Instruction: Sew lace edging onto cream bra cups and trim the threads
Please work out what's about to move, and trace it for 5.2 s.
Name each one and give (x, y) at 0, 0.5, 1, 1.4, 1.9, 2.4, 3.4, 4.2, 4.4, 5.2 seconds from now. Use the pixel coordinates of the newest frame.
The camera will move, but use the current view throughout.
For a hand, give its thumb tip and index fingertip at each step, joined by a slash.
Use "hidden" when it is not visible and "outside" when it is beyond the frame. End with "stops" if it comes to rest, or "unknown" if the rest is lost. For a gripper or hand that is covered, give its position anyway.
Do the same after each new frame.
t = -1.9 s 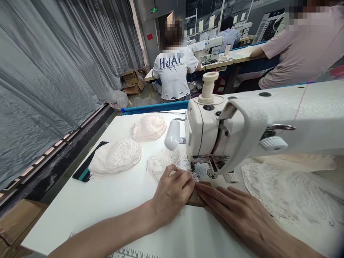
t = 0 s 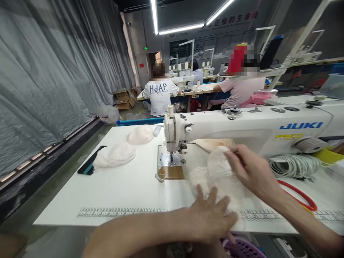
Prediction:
cream lace bra cup piece: (212, 193) (229, 176) stops
cream lace bra cup piece: (221, 166) (177, 180) (174, 187) (174, 192) (177, 191) (173, 186) (172, 162) (173, 163) (173, 162) (170, 158)
left hand: (238, 240)/(237, 213) (170, 189)/(179, 196) (171, 171)/(166, 166) (170, 171)/(171, 170) (164, 173)/(166, 165) (166, 171)/(170, 173) (167, 164)/(167, 168) (165, 166)/(167, 171) (166, 166)/(171, 168) (167, 161)/(172, 162)
right hand: (226, 153)/(223, 157) (177, 166)/(173, 169) (202, 186)/(199, 174) (181, 189)/(177, 162) (175, 167)/(179, 174) (179, 176)/(175, 172) (181, 163)/(175, 164) (183, 169)/(174, 169) (182, 166)/(174, 168) (179, 161)/(174, 161)

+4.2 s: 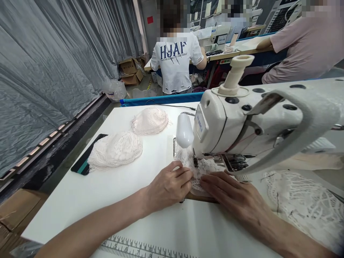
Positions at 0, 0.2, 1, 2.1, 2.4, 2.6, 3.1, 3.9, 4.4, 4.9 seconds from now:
cream lace bra cup piece: (196, 168) (197, 169) (194, 162) (190, 158) (190, 153) (189, 150) (170, 209) (163, 226) (169, 216) (176, 209)
left hand: (187, 180)/(189, 185) (188, 180)/(196, 182) (190, 170)/(198, 171) (187, 173)/(193, 174) (184, 165)/(191, 165) (186, 158)/(188, 161) (172, 240)/(171, 250) (192, 196)/(198, 183) (180, 173)/(180, 177) (182, 173)/(185, 173)
right hand: (218, 189)/(200, 184) (220, 187)/(202, 184) (214, 178)/(202, 172) (213, 185)/(204, 181) (214, 180)/(205, 176) (209, 177)/(206, 169) (218, 218)/(198, 212) (217, 210)/(196, 207) (212, 203)/(196, 200) (217, 197)/(200, 191)

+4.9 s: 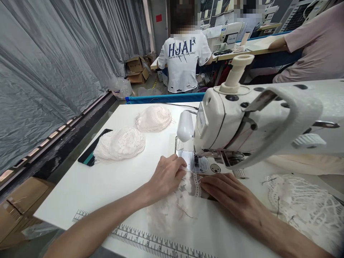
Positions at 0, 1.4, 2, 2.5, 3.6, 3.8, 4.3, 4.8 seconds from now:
cream lace bra cup piece: (175, 202) (179, 184) (174, 163) (168, 154) (167, 147) (174, 149) (167, 186) outside
left hand: (182, 169)/(186, 170) (181, 164)/(191, 164) (184, 159)/(187, 166) (187, 169)/(195, 172) (195, 173)/(196, 164) (173, 163)/(177, 154) (172, 228)/(165, 218) unknown
right hand: (216, 194)/(199, 187) (212, 189)/(199, 183) (210, 184)/(199, 178) (211, 187)/(200, 181) (208, 188)/(199, 180) (210, 190)/(201, 185) (178, 216)/(176, 215) unknown

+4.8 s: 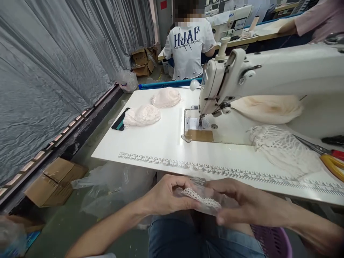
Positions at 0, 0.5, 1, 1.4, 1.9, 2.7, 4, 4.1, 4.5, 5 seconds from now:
cream lace bra cup piece: (202, 199) (205, 227) (205, 233) (204, 229) (207, 226) (205, 227) (203, 225) (203, 222) (204, 220) (215, 215)
left hand: (202, 209)/(194, 201) (213, 240)/(204, 232) (210, 239)/(205, 228) (209, 232)/(205, 227) (203, 229)/(199, 224) (207, 232)/(203, 225) (207, 240)/(201, 226) (213, 238)/(203, 227) (200, 227)/(196, 222) (205, 216)/(200, 211)
right hand: (215, 216)/(217, 211) (219, 243)/(225, 243) (214, 233)/(219, 240) (213, 234)/(221, 238) (216, 231)/(224, 233) (214, 240)/(218, 237) (209, 233)/(210, 235) (211, 233)/(212, 235) (215, 232)/(215, 233) (222, 210)/(225, 215)

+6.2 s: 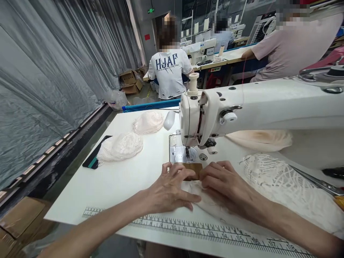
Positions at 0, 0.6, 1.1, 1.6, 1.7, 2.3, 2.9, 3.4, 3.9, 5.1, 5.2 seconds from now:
cream lace bra cup piece: (207, 199) (205, 197) (209, 197) (209, 198) (209, 198) (200, 167) (198, 160) (198, 157) (197, 157) outside outside
left hand: (195, 207)/(200, 201) (193, 204)/(201, 199) (192, 203)/(202, 199) (192, 204)/(201, 199) (192, 203)/(200, 197) (185, 172)/(192, 165) (185, 162)/(189, 159) (181, 158)/(184, 163) (180, 156)/(184, 161) outside outside
right hand: (205, 184)/(207, 191) (206, 190)/(204, 197) (199, 169)/(199, 174) (197, 169)/(197, 172) (199, 167)/(196, 168) (196, 162)/(193, 154) (199, 185)/(192, 162) (199, 188)/(191, 167) (197, 186)/(191, 165) outside outside

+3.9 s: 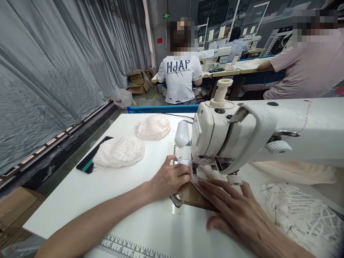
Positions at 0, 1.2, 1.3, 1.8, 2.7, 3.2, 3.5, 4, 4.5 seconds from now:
cream lace bra cup piece: (207, 178) hidden hidden outside outside outside outside outside outside

